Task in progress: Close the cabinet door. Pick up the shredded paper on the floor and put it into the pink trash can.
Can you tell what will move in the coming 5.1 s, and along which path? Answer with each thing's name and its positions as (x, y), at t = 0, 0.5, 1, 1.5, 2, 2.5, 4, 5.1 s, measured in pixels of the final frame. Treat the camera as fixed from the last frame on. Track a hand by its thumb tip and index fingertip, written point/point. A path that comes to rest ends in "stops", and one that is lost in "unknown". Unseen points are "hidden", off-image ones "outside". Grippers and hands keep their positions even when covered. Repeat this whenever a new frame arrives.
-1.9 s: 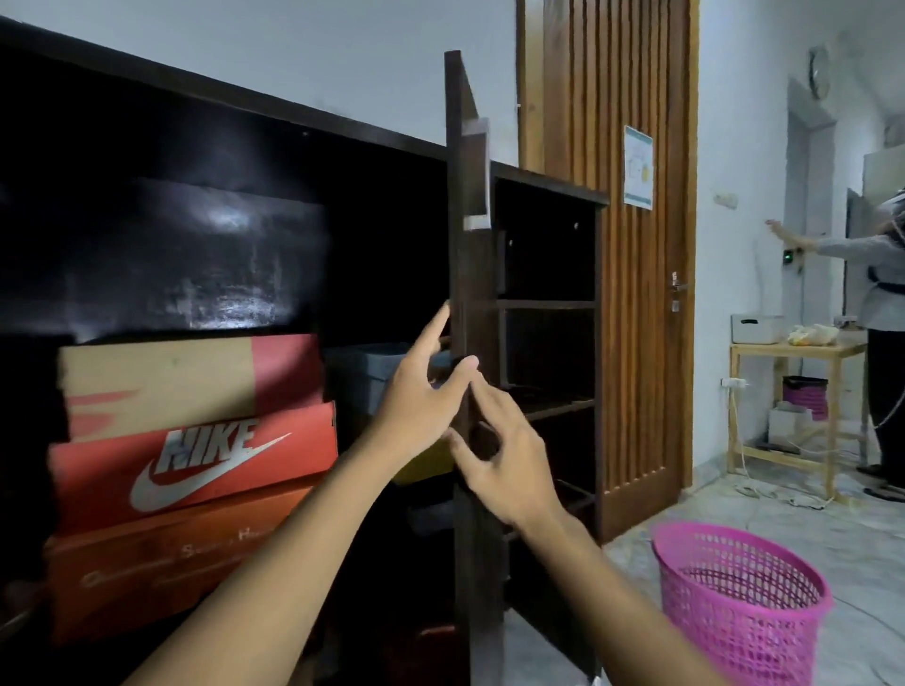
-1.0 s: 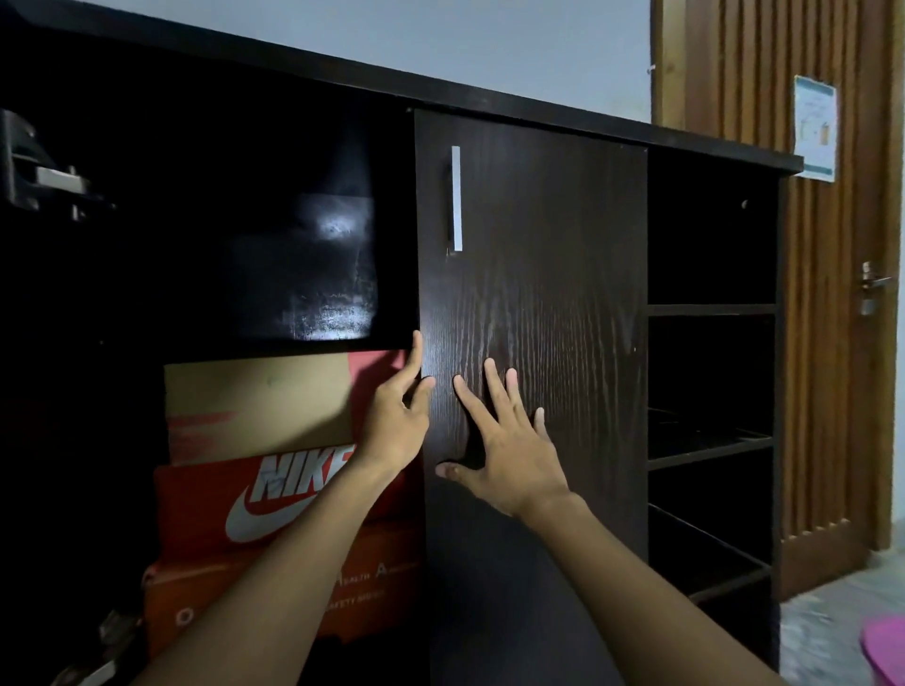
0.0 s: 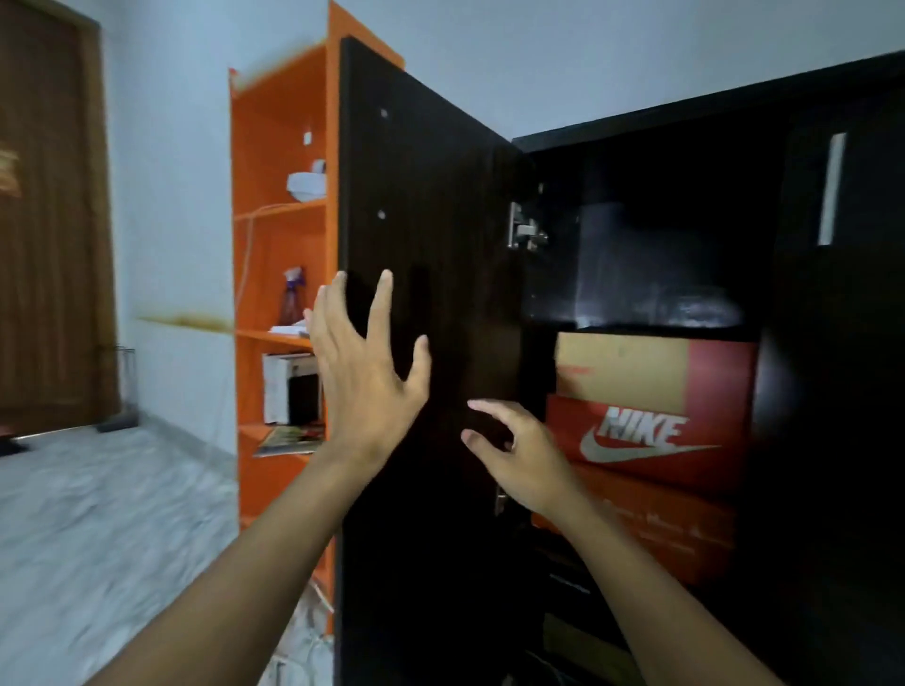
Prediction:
dark wooden cabinet door: (431, 382) (449, 389) (588, 408) (609, 392) (597, 376) (593, 378) hidden hidden
left hand: (417, 337)/(377, 277) (387, 347)/(389, 315) (659, 397)/(639, 320) (709, 405)/(697, 337) (694, 433)/(690, 357) (710, 446)/(700, 366) unknown
right hand: (462, 432)/(463, 404) (390, 446)/(416, 377) (627, 497)/(666, 415) (732, 470)/(750, 413) (732, 467)/(755, 409) (764, 495)/(777, 427) unknown

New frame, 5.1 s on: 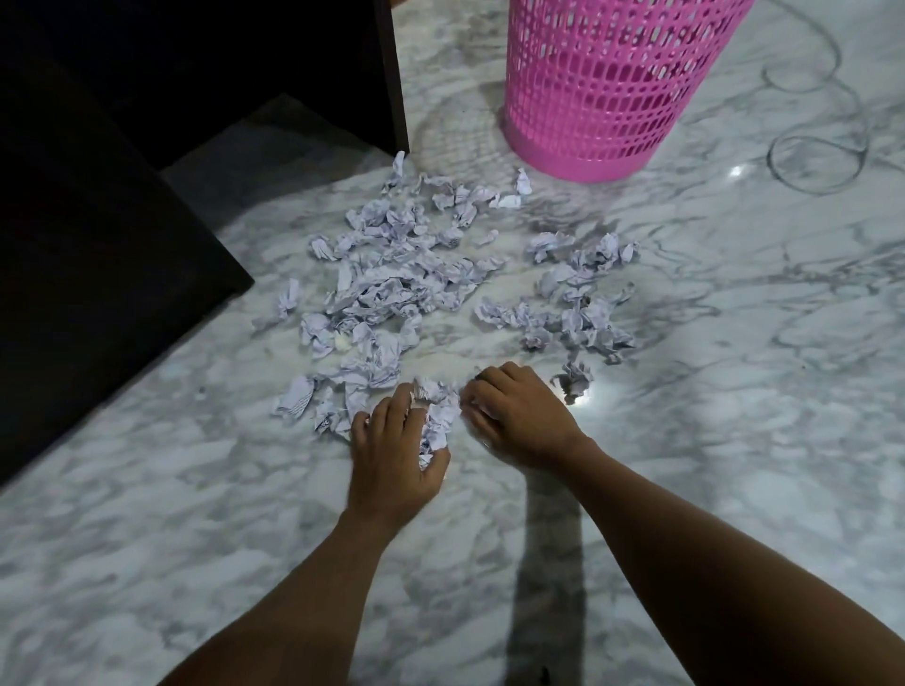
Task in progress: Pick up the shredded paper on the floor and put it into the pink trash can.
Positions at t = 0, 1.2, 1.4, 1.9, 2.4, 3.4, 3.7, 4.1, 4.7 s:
handful of crumpled paper scraps: (428, 419) (462, 382) (463, 380) (463, 379) (463, 378) (461, 382) (459, 382) (477, 340) (494, 335)
handful of crumpled paper scraps: (488, 396) (530, 357) (527, 360) (584, 337) (568, 364) (623, 315) (610, 330) (587, 316) (548, 342)
left hand: (437, 447)/(420, 408) (475, 385)/(461, 369) (470, 377)/(458, 369) (468, 375)/(456, 368) (466, 376)/(454, 368) (466, 376)/(455, 369) (466, 375)/(454, 372) (483, 334)/(472, 333) (492, 345)/(481, 328)
right hand: (467, 405)/(468, 397) (501, 351)/(507, 333) (502, 355)/(503, 347) (577, 317)/(580, 314) (560, 362)/(568, 339) (599, 326)/(600, 315) (596, 330)/(600, 318) (580, 309)/(592, 278) (531, 337)/(535, 327)

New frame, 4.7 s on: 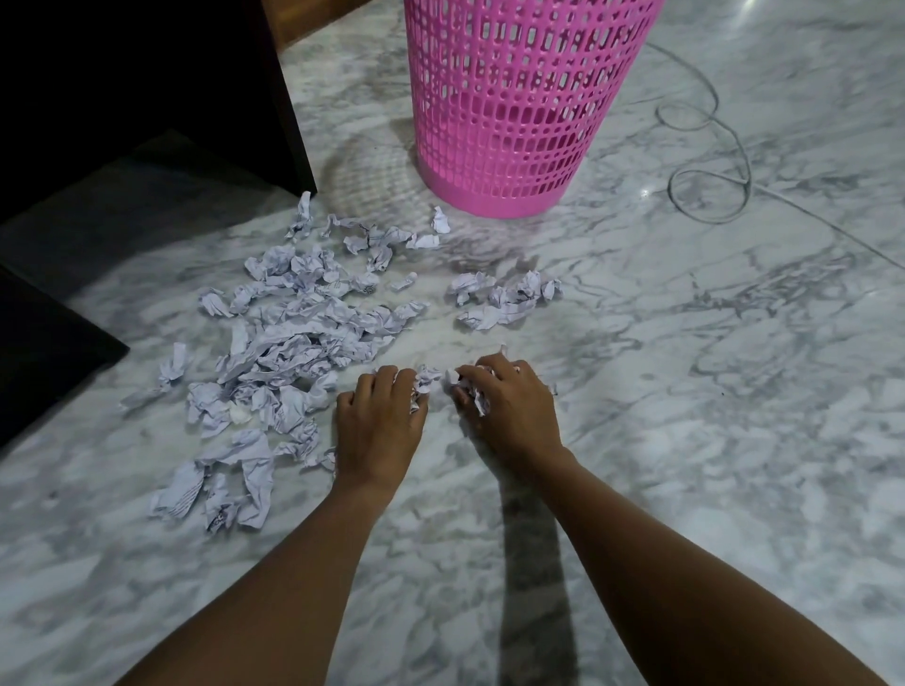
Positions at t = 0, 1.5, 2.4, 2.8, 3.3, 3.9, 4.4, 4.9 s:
handful of crumpled paper scraps: (419, 388) outside hidden hidden hidden hidden hidden hidden
handful of crumpled paper scraps: (477, 390) outside hidden hidden hidden hidden hidden hidden
bunch of long crumpled paper strips: (286, 354) (286, 354) (286, 354) (286, 354) (286, 354) (279, 380) (262, 293) (313, 265)
handful of crumpled paper scraps: (223, 478) (223, 478) (223, 478) (223, 478) (223, 478) (223, 478) (223, 409) (254, 398)
left hand: (417, 398)/(403, 380) outside outside outside (264, 385)/(208, 339) (301, 474)/(190, 422) (300, 423)/(185, 344) (272, 392)/(266, 392)
right hand: (457, 388)/(461, 374) outside outside outside (265, 379)/(280, 285) (275, 409)/(256, 364) (244, 323)/(246, 314) (287, 291)/(291, 285)

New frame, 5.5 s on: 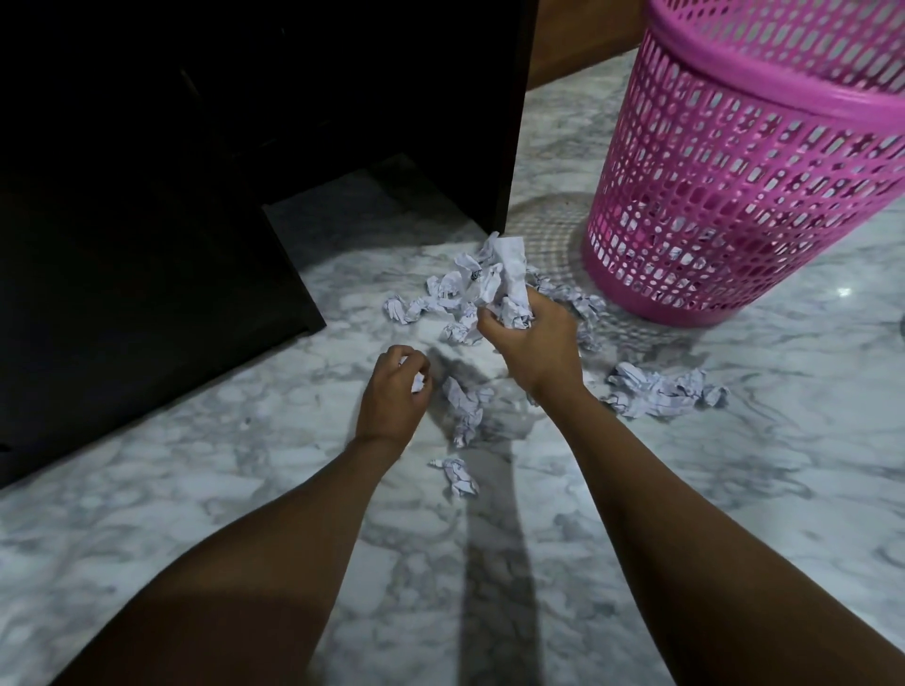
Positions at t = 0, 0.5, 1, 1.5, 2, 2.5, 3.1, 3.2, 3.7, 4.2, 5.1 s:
bunch of long crumpled paper strips: (505, 286) (519, 296) (538, 289) (555, 291) (538, 278) (560, 280) (577, 264) (585, 268) (602, 298) (599, 265) (598, 243)
handful of crumpled paper scraps: (413, 379) (428, 393) (471, 387) (463, 403) (489, 509) (492, 480) (516, 402) (528, 398) (530, 422) (514, 392) (490, 394)
left hand: (422, 382)/(423, 378) (433, 386)/(430, 385) (489, 381)/(480, 368) (470, 380)/(475, 375) (513, 488)/(509, 478) (502, 447)/(508, 431) (529, 380)/(525, 368) (541, 377)/(539, 365) (533, 425)/(540, 416) (516, 377)/(520, 367) (490, 384)/(492, 380)
right hand: (481, 309)/(484, 305) (498, 314)/(502, 310) (515, 308)/(519, 303) (537, 312)/(541, 308) (527, 316)/(530, 302) (549, 320)/(561, 316) (564, 303)/(573, 305) (572, 305)/(582, 313) (589, 320)/(594, 315) (580, 298)/(591, 309) (582, 262)/(598, 286)

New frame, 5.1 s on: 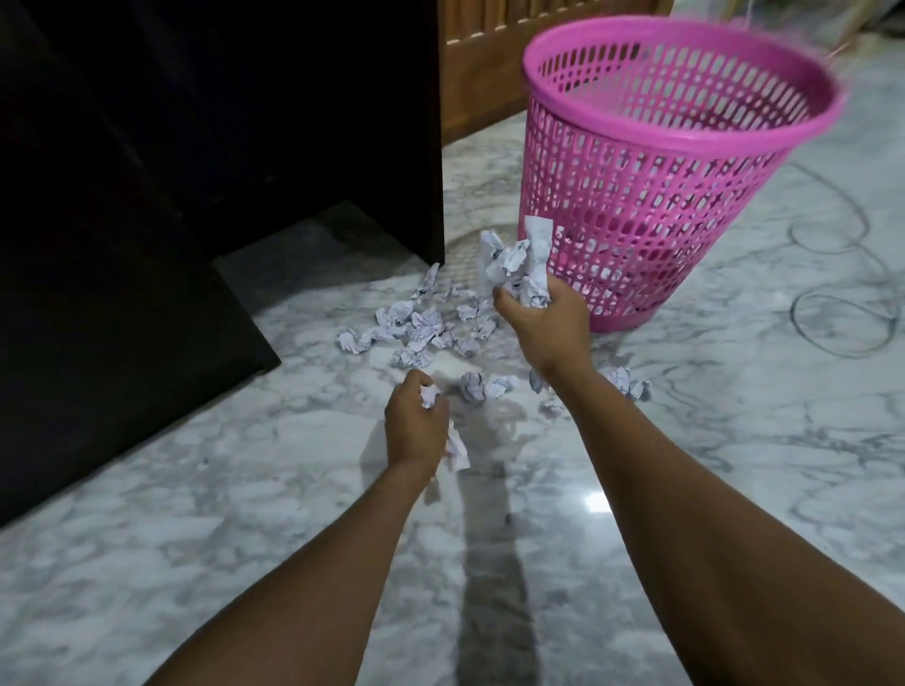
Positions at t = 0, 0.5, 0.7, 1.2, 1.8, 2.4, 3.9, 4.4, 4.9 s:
bunch of long crumpled paper strips: (522, 266) outside outside (701, 98) hidden hidden hidden hidden hidden
handful of crumpled paper scraps: (434, 407) outside outside hidden hidden hidden hidden hidden hidden
handful of crumpled paper scraps: hidden hidden hidden hidden (482, 383) (482, 383) (447, 368) (440, 352) (412, 271)
handful of crumpled paper scraps: (619, 383) (619, 383) (619, 383) (619, 383) (619, 383) (546, 381) (485, 364) (481, 360) (483, 274)
left hand: (435, 399)/(435, 395) outside outside (650, 94)/(651, 86) (548, 224)/(524, 179) (491, 372)/(473, 312) (459, 378)/(446, 350) (445, 355)/(440, 354) (424, 280)/(426, 281)
right hand: (491, 280)/(515, 301) outside outside (696, 61)/(712, 42) (621, 269)/(657, 244) (520, 374)/(547, 340) (465, 373)/(469, 343) (477, 367)/(477, 350) (466, 281)/(467, 266)

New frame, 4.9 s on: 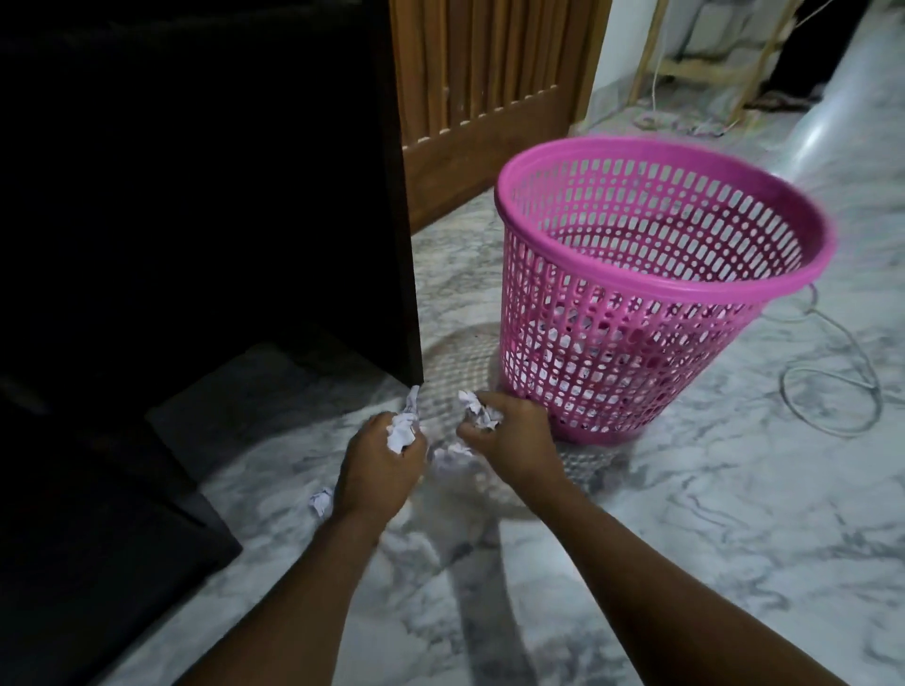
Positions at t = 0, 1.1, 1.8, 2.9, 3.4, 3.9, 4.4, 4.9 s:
pink plastic trash basket: (636, 290) (636, 290) (648, 291) (637, 287) (642, 289) (650, 286) (622, 294) (594, 314)
handful of crumpled paper scraps: (370, 463) (370, 463) (386, 449) (509, 450) (508, 462) (503, 146) (606, 306) (606, 306)
left hand: (415, 432)/(418, 434) (646, 233)/(614, 194) (431, 455)/(346, 421) (521, 451)/(515, 431) (520, 464)/(522, 450) (510, 141)/(513, 133) (640, 188)/(618, 191) (474, 265)/(459, 248)
right hand: (463, 426)/(461, 406) (640, 245)/(642, 245) (533, 258)/(543, 250) (522, 263)/(543, 244) (551, 253)/(542, 247) (552, 276)/(533, 267) (632, 257)/(607, 258) (750, 258)/(753, 227)

